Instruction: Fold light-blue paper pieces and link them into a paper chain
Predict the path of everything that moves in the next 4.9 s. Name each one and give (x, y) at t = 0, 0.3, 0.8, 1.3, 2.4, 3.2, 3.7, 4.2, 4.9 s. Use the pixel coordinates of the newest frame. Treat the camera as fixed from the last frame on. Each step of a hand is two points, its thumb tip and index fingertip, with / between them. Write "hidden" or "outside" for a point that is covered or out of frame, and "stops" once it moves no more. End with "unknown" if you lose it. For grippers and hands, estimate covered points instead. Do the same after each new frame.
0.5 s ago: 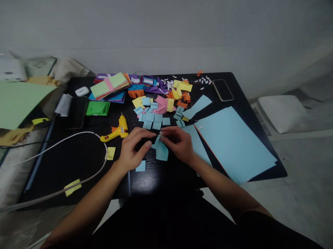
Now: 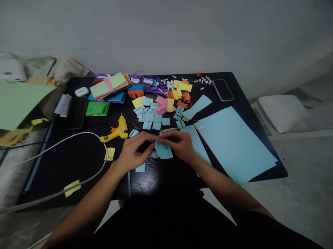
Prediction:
light-blue folded paper chain link: (162, 149) (162, 148) (162, 150) (163, 155) (164, 159) (158, 163) (156, 164) (158, 167) (159, 164)
left hand: (154, 144)/(159, 141) (154, 143)/(157, 140) (154, 144)/(156, 143) (154, 147)/(156, 148) (156, 159)/(156, 158) (154, 155)/(156, 163) (156, 159)/(158, 156) (158, 155)/(160, 156) (159, 152)/(160, 152)
right hand: (158, 140)/(159, 138) (157, 140)/(159, 137) (156, 142)/(159, 139) (157, 148)/(159, 146) (160, 148)/(159, 152) (166, 158)/(163, 162) (167, 158)/(164, 163) (161, 154)/(159, 150) (163, 151)/(160, 149)

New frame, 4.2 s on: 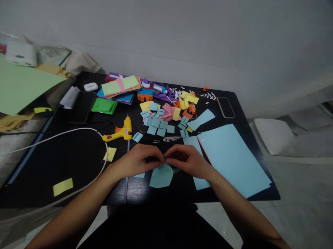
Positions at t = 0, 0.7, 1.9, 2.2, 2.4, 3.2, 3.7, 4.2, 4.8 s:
light-blue folded paper chain link: (162, 174) (162, 171) (165, 169) (166, 167) (167, 166) (162, 177) (164, 167) (163, 148) (162, 147)
left hand: (162, 162)/(164, 164) (163, 159)/(164, 159) (159, 161)/(164, 160) (153, 167)/(166, 163) (159, 170)/(167, 165) (162, 172)/(162, 173) (156, 160)/(164, 160) (163, 152)/(161, 149) (163, 148)/(158, 144)
right hand: (166, 162)/(164, 158) (168, 159)/(164, 156) (169, 169)/(167, 170) (169, 168)/(170, 166) (170, 167)/(171, 166) (167, 175)/(166, 176) (166, 169)/(166, 166) (164, 151)/(162, 145) (164, 150)/(168, 144)

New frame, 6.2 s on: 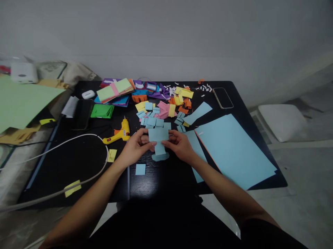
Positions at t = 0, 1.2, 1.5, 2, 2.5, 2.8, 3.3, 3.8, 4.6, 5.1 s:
light-blue folded paper chain link: (159, 142) (160, 139) (160, 141) (158, 150) (160, 152) (161, 155) (162, 146) (158, 146) (156, 155) (156, 151)
left hand: (157, 143)/(154, 136) (157, 140)/(154, 133) (156, 141)/(153, 132) (159, 145)/(155, 140) (155, 144)/(156, 145) (159, 145)/(158, 141) (154, 136)/(152, 134) (158, 143)/(156, 141) (157, 147)/(159, 147) (157, 142)/(158, 142)
right hand: (160, 143)/(162, 134) (162, 139)/(165, 140) (163, 141)/(164, 140) (159, 147)/(162, 144) (160, 147)/(162, 146) (157, 151)/(159, 147) (162, 141)/(168, 137) (159, 148)/(161, 141) (165, 145)/(161, 143) (160, 148)/(161, 139)

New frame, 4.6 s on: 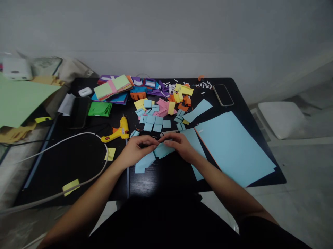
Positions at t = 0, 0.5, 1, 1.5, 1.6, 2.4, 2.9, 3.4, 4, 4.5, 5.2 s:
light-blue folded paper chain link: (156, 154) (155, 149) (158, 148) (157, 148) (157, 148) (157, 150) (159, 148) (157, 150) (158, 149) stops
left hand: (156, 146)/(159, 145) (157, 140)/(157, 140) (157, 147)/(157, 141) (158, 147)/(157, 143) (158, 146)/(158, 143) (158, 144)/(158, 142) (159, 145)/(155, 142) (157, 142)/(156, 144) (158, 144)/(158, 143) (157, 143)/(152, 139) (153, 141)/(155, 142)

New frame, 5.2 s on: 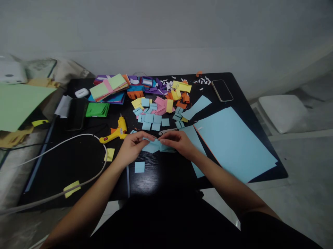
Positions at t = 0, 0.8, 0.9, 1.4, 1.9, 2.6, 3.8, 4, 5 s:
light-blue folded paper chain link: (158, 146) (159, 145) (159, 145) (158, 146) (158, 141) (158, 139) (158, 134) stops
left hand: (151, 140)/(154, 141) (159, 143)/(154, 139) (159, 143)/(154, 139) (158, 143)/(156, 142) (155, 141)/(153, 139) (156, 141)/(155, 135) (158, 140)/(154, 135) (158, 140)/(154, 137) (154, 141)/(153, 140)
right hand: (159, 142)/(159, 141) (157, 147)/(158, 142) (157, 146)/(159, 143) (160, 139)/(160, 137) (157, 143)/(161, 135) (159, 139)/(160, 135) (159, 140)/(163, 134) (159, 140)/(162, 135) (160, 143)/(162, 131)

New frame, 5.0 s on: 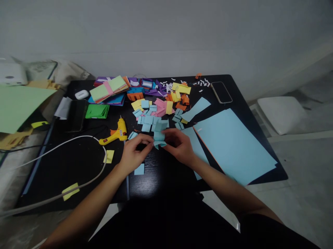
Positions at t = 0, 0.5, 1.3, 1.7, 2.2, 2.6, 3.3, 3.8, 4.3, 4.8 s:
light-blue folded paper chain link: (159, 137) (159, 136) (158, 137) (155, 137) (155, 143) (157, 138) (164, 128) (169, 124) (173, 119) (170, 122)
black-handled scissors: hidden hidden hidden hidden hidden hidden (157, 136) (156, 137) (140, 136) (148, 146)
small folded light-blue paper piece: (133, 136) (133, 136) (133, 136) (133, 136) (133, 136) (133, 136) (133, 136) (133, 136) (110, 150) (113, 150)
left hand: (153, 143)/(153, 142) (154, 141)/(152, 134) (158, 141)/(155, 142) (157, 140)/(151, 143) (157, 139)/(154, 140) (156, 138)/(152, 138) (134, 149)/(137, 148) (144, 144)/(143, 144) (138, 155)/(135, 150) (141, 158)/(135, 157)
right hand: (159, 145)/(162, 133) (160, 140)/(161, 139) (156, 145)/(158, 138) (156, 145)/(159, 138) (155, 146)/(158, 138) (158, 140)/(160, 134) (166, 131)/(169, 128) (172, 126)/(175, 122) (175, 124)/(176, 122) (173, 127)/(174, 123)

